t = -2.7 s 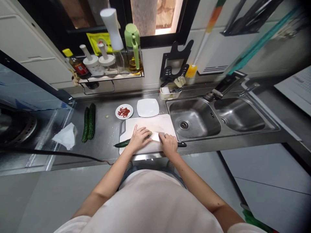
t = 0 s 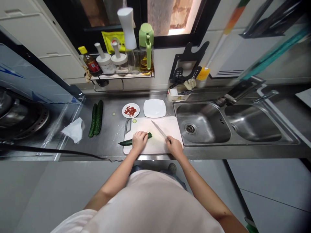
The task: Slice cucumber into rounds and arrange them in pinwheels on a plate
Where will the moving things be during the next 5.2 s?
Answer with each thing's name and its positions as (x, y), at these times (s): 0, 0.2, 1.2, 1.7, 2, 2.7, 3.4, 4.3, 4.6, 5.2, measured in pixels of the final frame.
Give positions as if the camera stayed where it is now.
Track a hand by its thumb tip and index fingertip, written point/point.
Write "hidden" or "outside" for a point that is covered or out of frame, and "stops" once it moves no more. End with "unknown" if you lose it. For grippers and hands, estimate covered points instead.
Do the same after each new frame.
kitchen knife with black handle: (165, 135) (163, 139) (157, 139) (156, 139) (156, 139) (157, 140) (158, 142) stops
right hand: (167, 139)/(166, 138) (163, 139)/(163, 139) (159, 142)/(158, 140) (158, 142)/(157, 140) (158, 141)/(157, 140) (158, 142)/(157, 141) stops

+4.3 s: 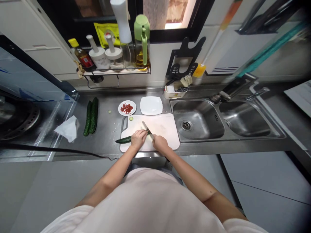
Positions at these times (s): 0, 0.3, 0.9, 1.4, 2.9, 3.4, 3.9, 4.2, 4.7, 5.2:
kitchen knife with black handle: (153, 137) (155, 140) (153, 139) (154, 140) (152, 137) (157, 146) (155, 143) (154, 142) (153, 138) (152, 137)
right hand: (155, 140)/(153, 139) (156, 142)/(155, 142) (155, 141)/(154, 140) (155, 142)/(154, 141) (153, 139)/(152, 138) (159, 149)/(157, 148) (157, 146)/(156, 145) (156, 144)/(155, 143) (155, 140)/(153, 140) (153, 140)/(152, 138)

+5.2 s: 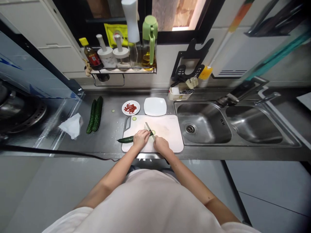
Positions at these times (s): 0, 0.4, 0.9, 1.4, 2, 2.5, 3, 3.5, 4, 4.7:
kitchen knife with black handle: (155, 138) (163, 140) (169, 143) (169, 143) (169, 144) (169, 144) (170, 144) (169, 143) (168, 142) (158, 140)
thin cucumber round: (154, 132) (154, 132) (154, 133) (148, 126) (137, 119) stops
left hand: (150, 134)/(151, 134) (151, 134)/(150, 130) (154, 132)/(152, 130) (148, 125)/(147, 125) (135, 119)/(135, 117) (136, 120)/(135, 118) (137, 119)/(136, 119) (138, 120)/(136, 119) (148, 134)/(149, 133) (149, 134)/(150, 132)
right hand: (156, 141)/(155, 140) (164, 142)/(164, 142) (169, 144)/(169, 144) (169, 143)/(168, 143) (169, 143)/(168, 144) (169, 143)/(168, 143) (169, 143)/(168, 143) (169, 142)/(168, 142) (168, 142)/(168, 142) (158, 140)/(157, 140)

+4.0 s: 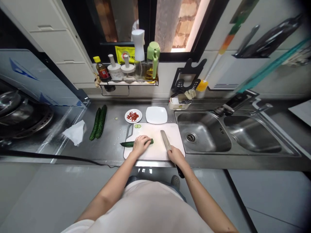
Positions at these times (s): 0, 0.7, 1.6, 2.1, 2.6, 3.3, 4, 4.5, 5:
kitchen knife with black handle: (170, 150) (159, 148) (159, 148) (160, 154) (157, 148) stops
right hand: (170, 150)/(169, 150) (160, 148)/(159, 147) (158, 148)/(158, 146) (160, 154)/(159, 154) (157, 148)/(156, 147) (156, 148)/(155, 147) (157, 150)/(156, 148) stops

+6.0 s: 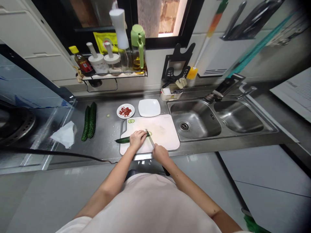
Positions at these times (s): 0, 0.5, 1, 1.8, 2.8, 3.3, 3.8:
kitchen knife with black handle: (155, 148) (151, 140) (149, 136) (159, 144) (166, 139) stops
thin cucumber round: (150, 133) (150, 133) (150, 133) (150, 133) (151, 134) (151, 128) (134, 121)
left hand: (146, 134)/(147, 133) (146, 134)/(147, 133) (146, 134)/(147, 134) (146, 135)/(147, 133) (149, 134)/(150, 132) (149, 128)/(151, 127) (134, 121)/(132, 120)
right hand: (155, 149)/(155, 148) (151, 140)/(151, 139) (149, 136)/(148, 135) (159, 143)/(159, 143) (167, 139)/(165, 139) stops

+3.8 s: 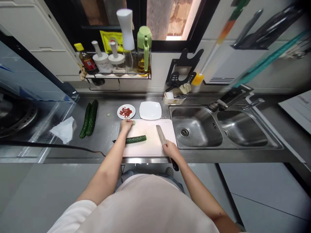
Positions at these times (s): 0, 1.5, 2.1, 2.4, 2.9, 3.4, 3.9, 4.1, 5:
kitchen knife with black handle: (165, 145) (165, 145) (154, 144) (154, 145) (156, 146) (155, 146) stops
left hand: (133, 122)/(132, 122) (138, 134)/(138, 133) (144, 139)/(145, 136) (141, 142)/(143, 136) (141, 137)/(143, 134) (143, 139)/(144, 135) (143, 139)/(146, 136) stops
right hand: (165, 144)/(164, 144) (165, 144)/(164, 144) (154, 144)/(153, 141) (155, 144)/(154, 142) (155, 145)/(155, 144) (154, 145)/(154, 144) stops

